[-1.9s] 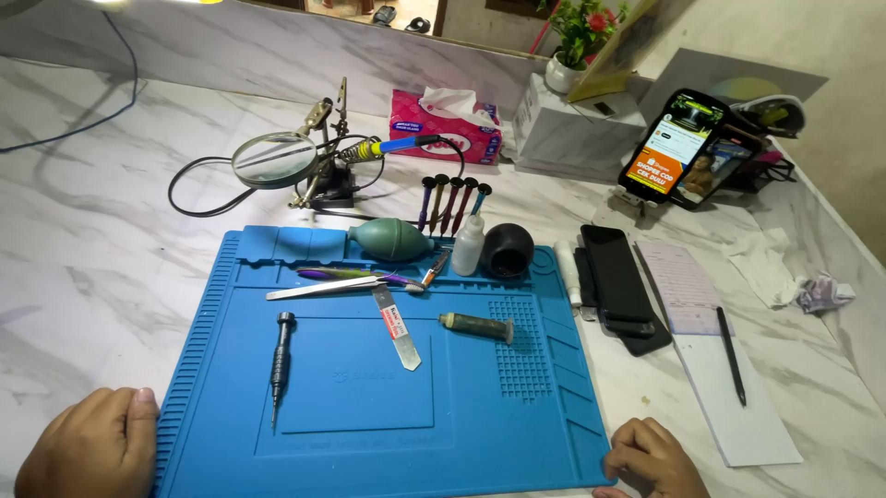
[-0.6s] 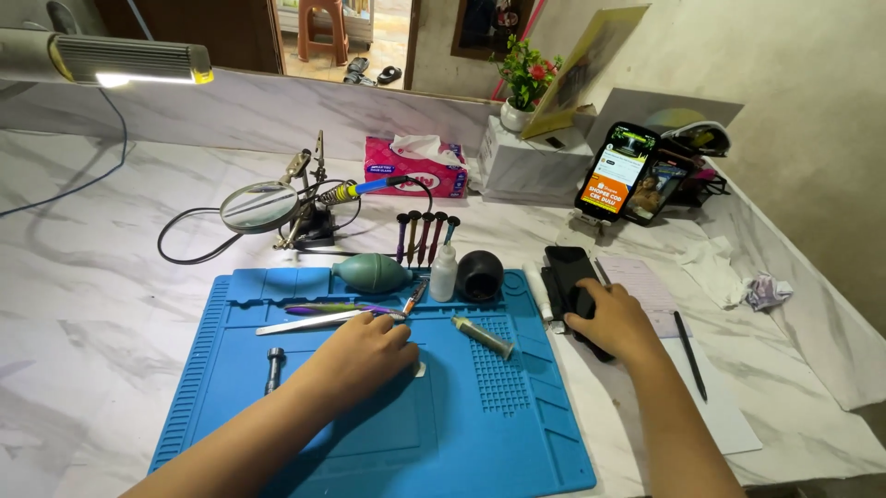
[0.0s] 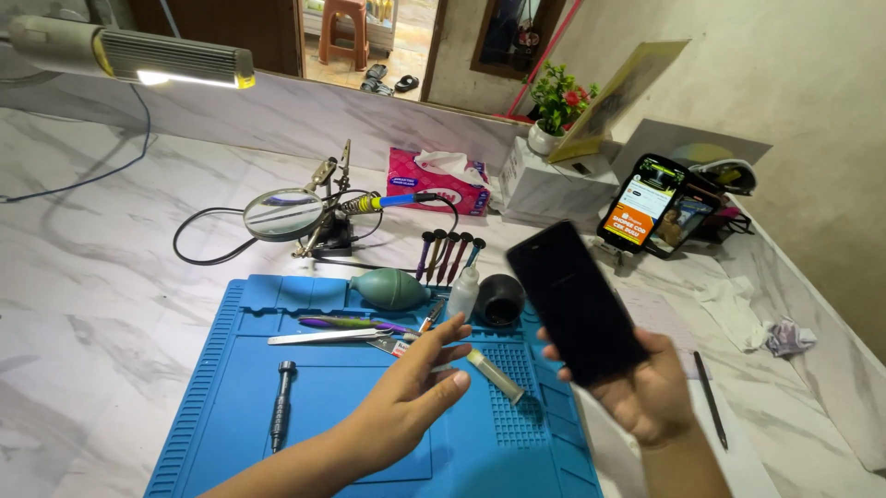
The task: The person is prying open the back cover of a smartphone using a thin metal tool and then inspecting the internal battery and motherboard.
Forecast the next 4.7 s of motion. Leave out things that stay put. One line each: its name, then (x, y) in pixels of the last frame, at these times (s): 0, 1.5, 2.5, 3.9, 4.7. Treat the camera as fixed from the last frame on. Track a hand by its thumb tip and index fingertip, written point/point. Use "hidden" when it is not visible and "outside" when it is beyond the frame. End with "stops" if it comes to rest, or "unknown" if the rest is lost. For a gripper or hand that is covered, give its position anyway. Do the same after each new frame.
black Oppo smartphone: (574, 302) (425, 379) (428, 402) (365, 381) (377, 390)
left hand: (463, 375)/(464, 316) (424, 367)/(397, 300) (423, 366)/(426, 326) (334, 325)/(418, 308) (355, 346)/(430, 318)
right hand: (633, 330)/(569, 307) (470, 356)/(456, 362) (456, 376)/(465, 386) (430, 406)/(440, 406) (435, 377)/(442, 355)

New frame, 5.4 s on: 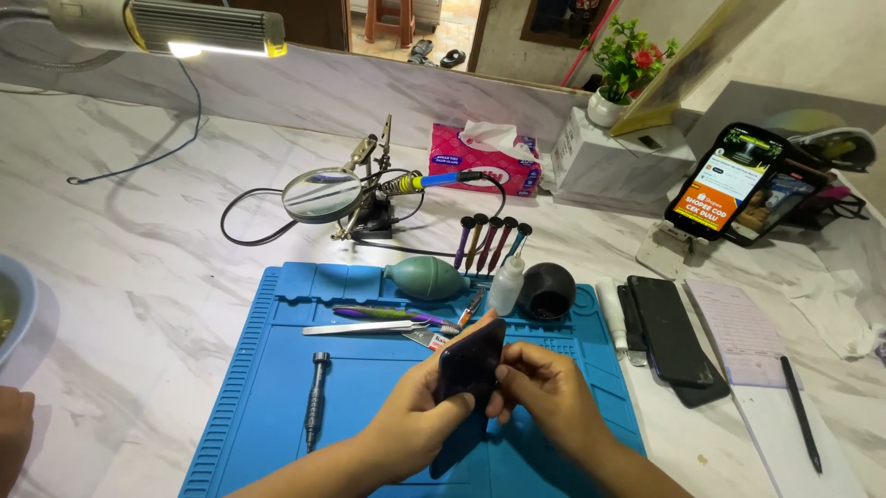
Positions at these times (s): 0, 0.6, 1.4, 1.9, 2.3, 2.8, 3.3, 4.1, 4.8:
black Oppo smartphone: (468, 390) (474, 379) (468, 379) (485, 386) (509, 394) (477, 385) (472, 383) (461, 383) (446, 358)
left hand: (477, 395)/(494, 313) (476, 393)/(501, 317) (473, 367)/(477, 358) (494, 417)/(500, 317) (503, 439)/(527, 331) (475, 406)/(498, 317) (460, 402)/(482, 361) (441, 395)/(456, 350) (443, 374)/(443, 333)
right hand: (495, 368)/(492, 380) (503, 362)/(507, 380) (522, 356)/(499, 354) (507, 361)/(508, 369) (511, 358)/(511, 375) (519, 337)/(511, 358) (509, 362)/(523, 366) (500, 369)/(508, 363) (489, 401)/(485, 404)

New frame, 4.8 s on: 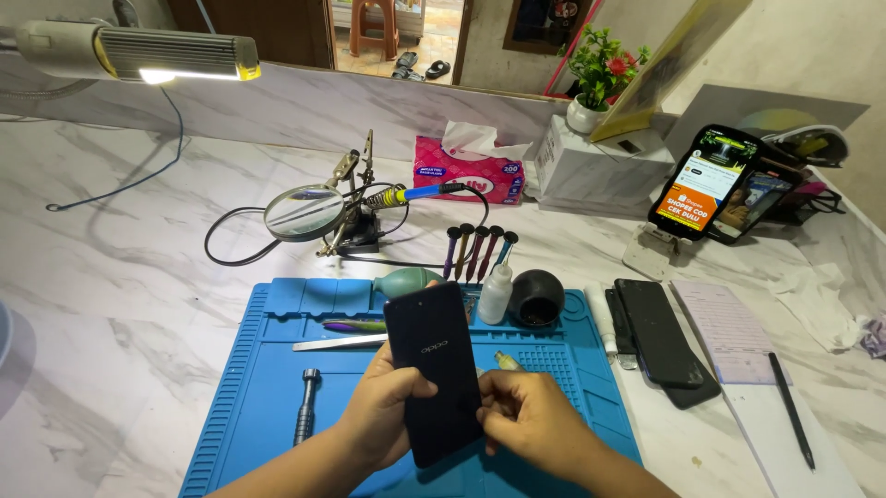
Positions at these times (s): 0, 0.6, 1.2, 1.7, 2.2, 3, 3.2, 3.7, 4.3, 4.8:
black Oppo smartphone: (433, 373) (425, 364) (432, 382) (441, 397) (420, 359) (338, 275) (358, 302) (447, 400) (441, 414) (458, 421)
flat metal pry tool with red label: (441, 358) (441, 358) (441, 358) (441, 358) (441, 358) (441, 358) (441, 358) hidden hidden outside
left hand: (431, 391)/(430, 348) (418, 366)/(427, 315) (387, 318)/(416, 280) (438, 363)/(469, 310) (410, 329)/(433, 269) (320, 253)/(344, 187) (323, 252)/(372, 215) (415, 316)/(486, 331) (409, 332)/(488, 315) (431, 348)/(466, 314)
right hand: (479, 415)/(475, 419) (489, 395)/(462, 369) (430, 474)/(434, 423) (486, 373)/(475, 373) (599, 387)/(600, 379) outside/(590, 490) outside (480, 376)/(464, 368) (536, 400)/(516, 389) outside/(510, 487)

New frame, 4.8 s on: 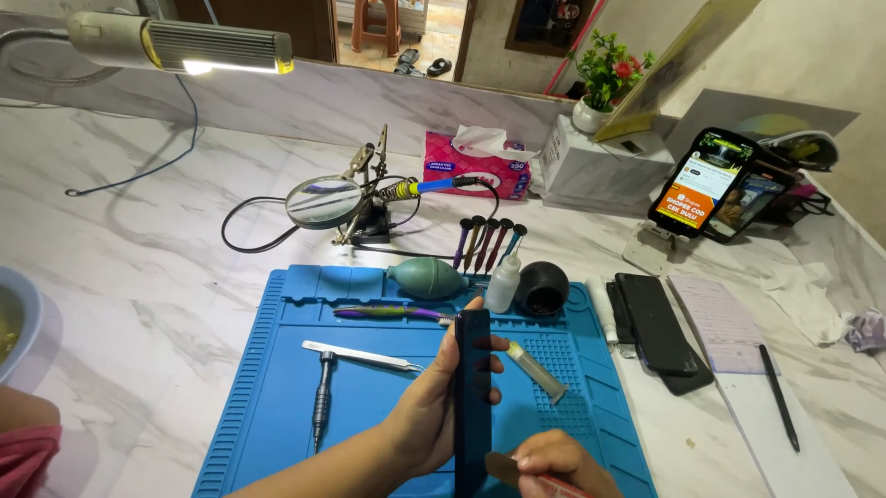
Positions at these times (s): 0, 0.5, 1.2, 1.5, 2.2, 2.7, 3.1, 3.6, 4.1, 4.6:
black Oppo smartphone: (472, 401) (467, 394) (452, 390) (435, 389) (456, 386) (460, 394) (456, 393) (446, 390) (433, 390) (468, 401)
flat metal pry tool with red label: (537, 479) (479, 462) (476, 469) (467, 456) (498, 468) outside outside (469, 496) (468, 490) (524, 394)
left hand: (448, 333)/(479, 303) (438, 341)/(477, 299) (419, 355)/(448, 296) (412, 371)/(412, 304) (397, 317)/(445, 297) (404, 319)/(457, 305) (398, 320)/(452, 302) (395, 321)/(442, 303) (396, 326)/(435, 325) (450, 335)/(439, 301)
right hand: (527, 476)/(520, 463) (477, 487)/(483, 477) (470, 489)/(469, 481) (469, 462)/(470, 469) outside/(508, 473) outside/(491, 484) outside outside outside/(476, 476) (509, 440)/(508, 405)

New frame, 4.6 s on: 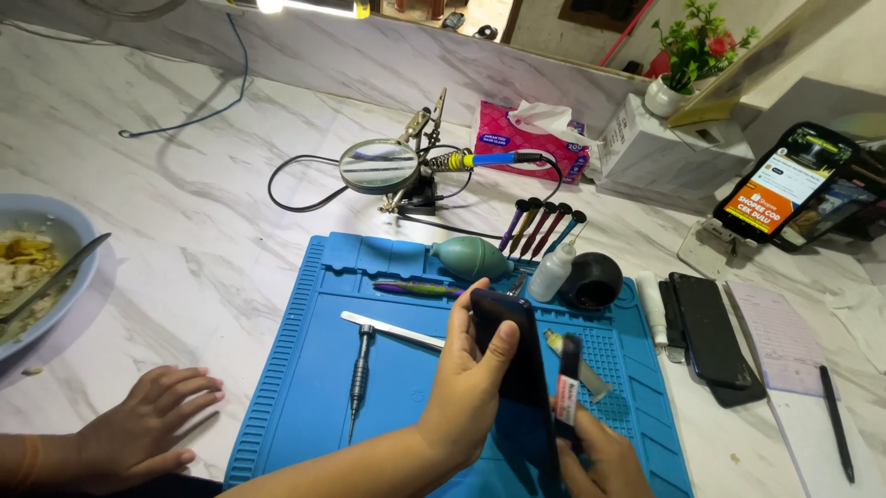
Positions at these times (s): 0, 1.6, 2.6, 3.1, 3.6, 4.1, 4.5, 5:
black Oppo smartphone: (516, 391) (562, 395) (529, 350) (529, 351) (546, 361) (536, 366) stops
flat metal pry tool with red label: (566, 389) (554, 445) stops
SIM ejector pin on blue cord: (210, 115) (233, 129) (345, 137) (357, 149) (365, 158) (370, 162) stops
left hand: (507, 322)/(492, 284) (204, 165)/(202, 159) (460, 267)/(452, 255) (473, 287)/(460, 285) (498, 317)/(501, 312) (482, 300)/(487, 299) (477, 299)/(487, 304) (478, 304)/(466, 316)
right hand: (547, 434)/(546, 398) (554, 415)/(577, 379) (537, 341)/(538, 302) (539, 344)/(530, 307) (559, 328)/(534, 320) (545, 335)/(523, 312) (544, 333)/(522, 315) (542, 346)/(532, 310)

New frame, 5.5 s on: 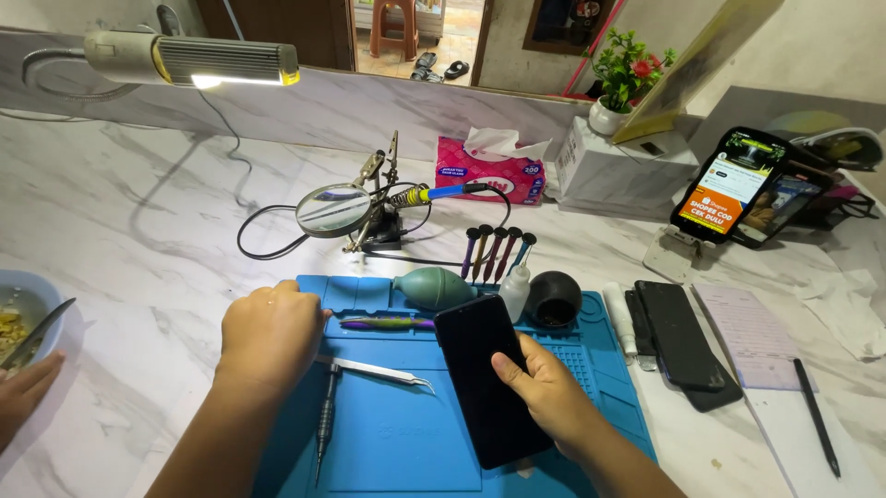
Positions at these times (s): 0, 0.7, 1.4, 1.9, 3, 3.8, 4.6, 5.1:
black Oppo smartphone: (494, 380) (477, 378) (478, 382) (480, 385) (512, 363) (526, 400) (494, 392) (498, 394)
small SIM card tray: hidden hidden hidden hidden (409, 328) (406, 368) stops
left hand: (323, 313)/(301, 327) (434, 337)/(432, 328) (434, 335)/(428, 334) (428, 332)/(417, 336) (410, 335)/(399, 337) (509, 370)/(476, 314) (497, 404)/(506, 314) (501, 414)/(501, 312)
right hand: (493, 353)/(477, 338) (477, 367)/(472, 348) (477, 366)/(468, 348) (480, 363)/(467, 351) (515, 335)/(497, 326) (503, 334)/(461, 361) (507, 393)/(522, 354) (522, 394)/(523, 351)

